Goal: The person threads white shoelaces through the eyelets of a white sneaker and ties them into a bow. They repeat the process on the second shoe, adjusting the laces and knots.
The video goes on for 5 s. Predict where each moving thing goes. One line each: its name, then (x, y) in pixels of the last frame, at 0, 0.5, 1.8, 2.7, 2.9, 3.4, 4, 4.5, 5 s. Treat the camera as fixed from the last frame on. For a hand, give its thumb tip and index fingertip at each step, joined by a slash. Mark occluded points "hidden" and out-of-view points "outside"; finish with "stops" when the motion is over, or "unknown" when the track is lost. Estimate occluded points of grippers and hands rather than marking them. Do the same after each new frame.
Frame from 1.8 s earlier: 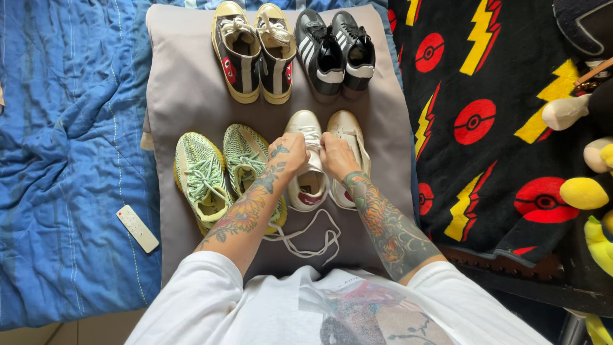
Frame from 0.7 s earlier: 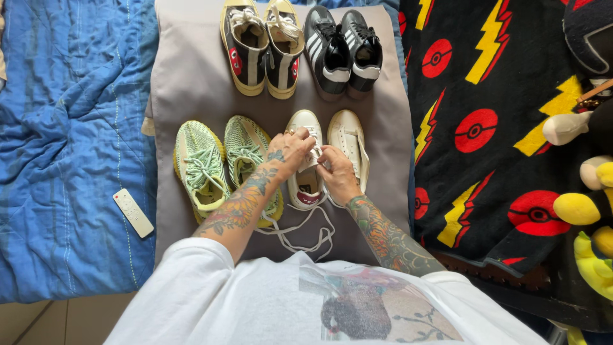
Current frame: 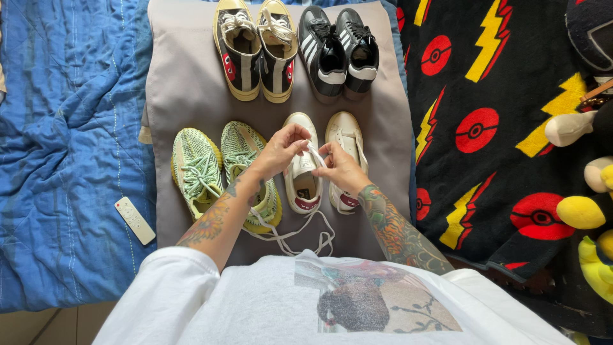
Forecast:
white shoelace: (312, 153) (315, 158) (307, 158) (291, 162) (292, 160) (295, 154) (266, 154) (297, 153) (304, 159)
left hand: (306, 142)/(309, 139) (315, 145)/(322, 142) (290, 168)/(292, 164) (289, 162)/(287, 156) (286, 158)/(286, 160) (267, 138)/(267, 137) (168, 104)/(167, 105) (290, 161)/(289, 158) (292, 152)/(289, 151)
right hand: (314, 171)/(319, 154) (319, 159)/(319, 154) (314, 160)/(313, 161) (297, 159)/(296, 156) (295, 156)/(294, 154) (319, 170)/(327, 152) (321, 182)/(325, 160) (301, 176)/(304, 170) (308, 174)/(313, 173)

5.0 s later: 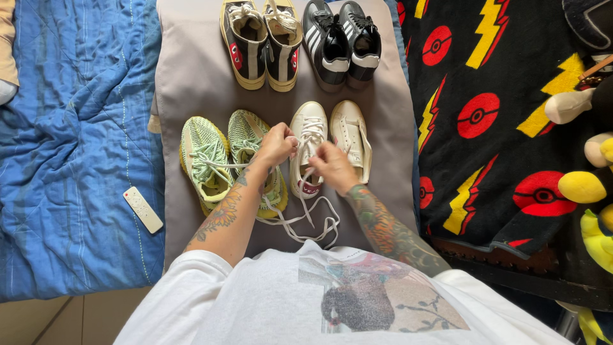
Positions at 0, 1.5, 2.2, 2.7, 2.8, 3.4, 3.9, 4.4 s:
white shoelace: (306, 147) (320, 139) (321, 140) (306, 141) (305, 139) (312, 137) (320, 142) (352, 132)
left hand: (294, 140)/(291, 140) (321, 144)/(318, 143) (322, 146)/(321, 143) (292, 144)/(292, 136) (292, 143)/(293, 135) (300, 135)/(302, 131) (305, 174)/(297, 120) (297, 170)/(291, 123)
right hand: (310, 160)/(316, 159) (332, 150)/(327, 147) (329, 141)/(328, 143) (326, 139)/(327, 138) (318, 141)/(321, 137) (328, 146)/(328, 145) (344, 138)/(339, 141) (452, 92)/(452, 93)

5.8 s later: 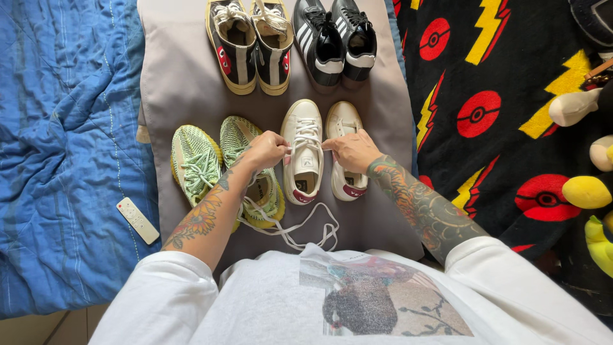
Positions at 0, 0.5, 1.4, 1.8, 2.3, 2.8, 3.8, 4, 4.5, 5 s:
white shoelace: (306, 140) (307, 141) (297, 141) (304, 142) (299, 137) (300, 135) (305, 155) (315, 173) (305, 149) (304, 145)
left hand: (287, 148)/(290, 149) (286, 144)/(281, 146) (297, 155)/(287, 143) (287, 131)/(287, 125) (289, 144)/(285, 143) (289, 144)/(282, 145) (291, 155)/(291, 141) (291, 160)/(289, 145) (297, 163)/(286, 141) (293, 159)/(292, 142)
right hand: (336, 153)/(323, 148) (338, 140)/(336, 148) (291, 127)/(288, 122) (287, 127)/(289, 125) (303, 153)/(299, 152) (299, 154)/(296, 151) (338, 185)/(334, 181) (377, 220)/(374, 218) (313, 162)/(320, 159) (313, 154)/(319, 145)

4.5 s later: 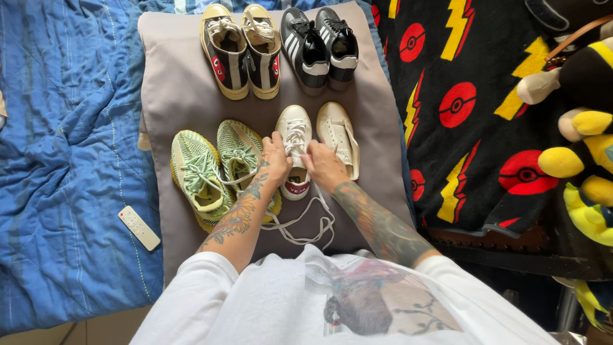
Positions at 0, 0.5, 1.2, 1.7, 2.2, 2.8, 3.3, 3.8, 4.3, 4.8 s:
white shoelace: (297, 144) (296, 140) (294, 139) (293, 136) (292, 137) (300, 144) (295, 143) (295, 147) (302, 162) (296, 140)
left hand: (290, 160)/(279, 140) (287, 156)/(285, 140) (291, 148)/(291, 144) (281, 140)/(279, 130) (286, 150)/(286, 142) (292, 150)/(287, 151) (283, 145)/(276, 143) (288, 153)/(285, 134) (291, 164)/(282, 126) (289, 163)/(279, 131)
right hand: (305, 156)/(312, 153) (305, 149)/(311, 140) (300, 145)/(299, 141) (299, 153)/(297, 142) (291, 155)/(295, 151) (303, 155)/(300, 161) (289, 154)/(291, 166) (297, 166)/(298, 176) (320, 184)/(330, 193) (316, 160)/(315, 144)

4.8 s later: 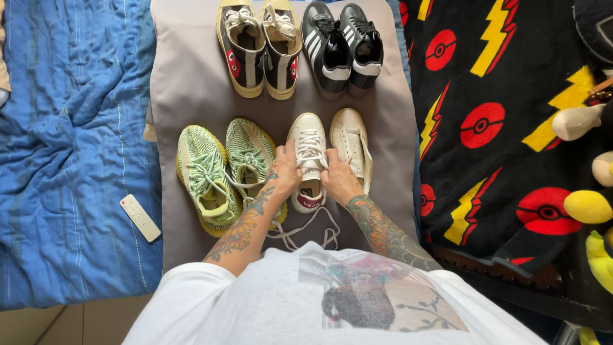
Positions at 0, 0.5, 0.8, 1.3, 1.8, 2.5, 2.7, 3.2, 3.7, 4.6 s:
white sneaker with maroon heel: (308, 162) (312, 170) (314, 177) (311, 180) (311, 180) (311, 180) (311, 180) (311, 180) (309, 170) (312, 171)
white shoelace: (309, 149) (306, 159) (297, 168) (305, 162) (314, 163) (311, 165) (314, 162) (334, 153) (322, 149) (315, 165)
left hand: (299, 172)/(292, 139) (282, 155)/(276, 160) (252, 137)/(246, 146) (321, 127)/(314, 130) (335, 149)/(334, 148) (338, 150)/(338, 149) (337, 146)/(339, 148) (323, 149)/(323, 145) (314, 166)/(318, 167) (304, 184)/(306, 183)
right hand: (327, 172)/(328, 155) (325, 182)/(332, 164) (331, 183)/(336, 171) (346, 150)/(342, 138) (339, 150)/(346, 148) (331, 153)/(332, 151) (335, 157)/(341, 145) (332, 158)/(336, 156) (328, 156)/(334, 153) (325, 179)/(333, 170)

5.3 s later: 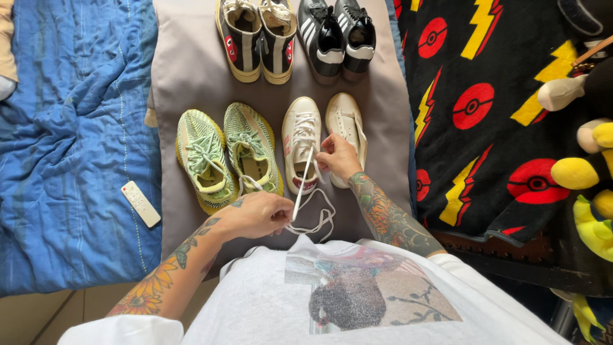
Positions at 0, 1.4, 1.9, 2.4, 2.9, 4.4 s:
white sneaker with maroon heel: (302, 146) (298, 131) (304, 113) (363, 133) (420, 163) (303, 143)
white shoelace: (306, 166) (315, 118) (315, 118) (315, 118) (315, 118) (306, 144)
left hand: (286, 218)/(283, 221) (310, 167)/(309, 169) (307, 144)/(322, 132) (319, 160)/(327, 126) (369, 179)/(379, 144) (294, 155)/(288, 155)
right hand: (318, 155)/(322, 149) (308, 146)/(307, 139) (321, 143)/(321, 137) (379, 36)/(381, 39) (447, 33)/(437, 44) (324, 165)/(321, 163)

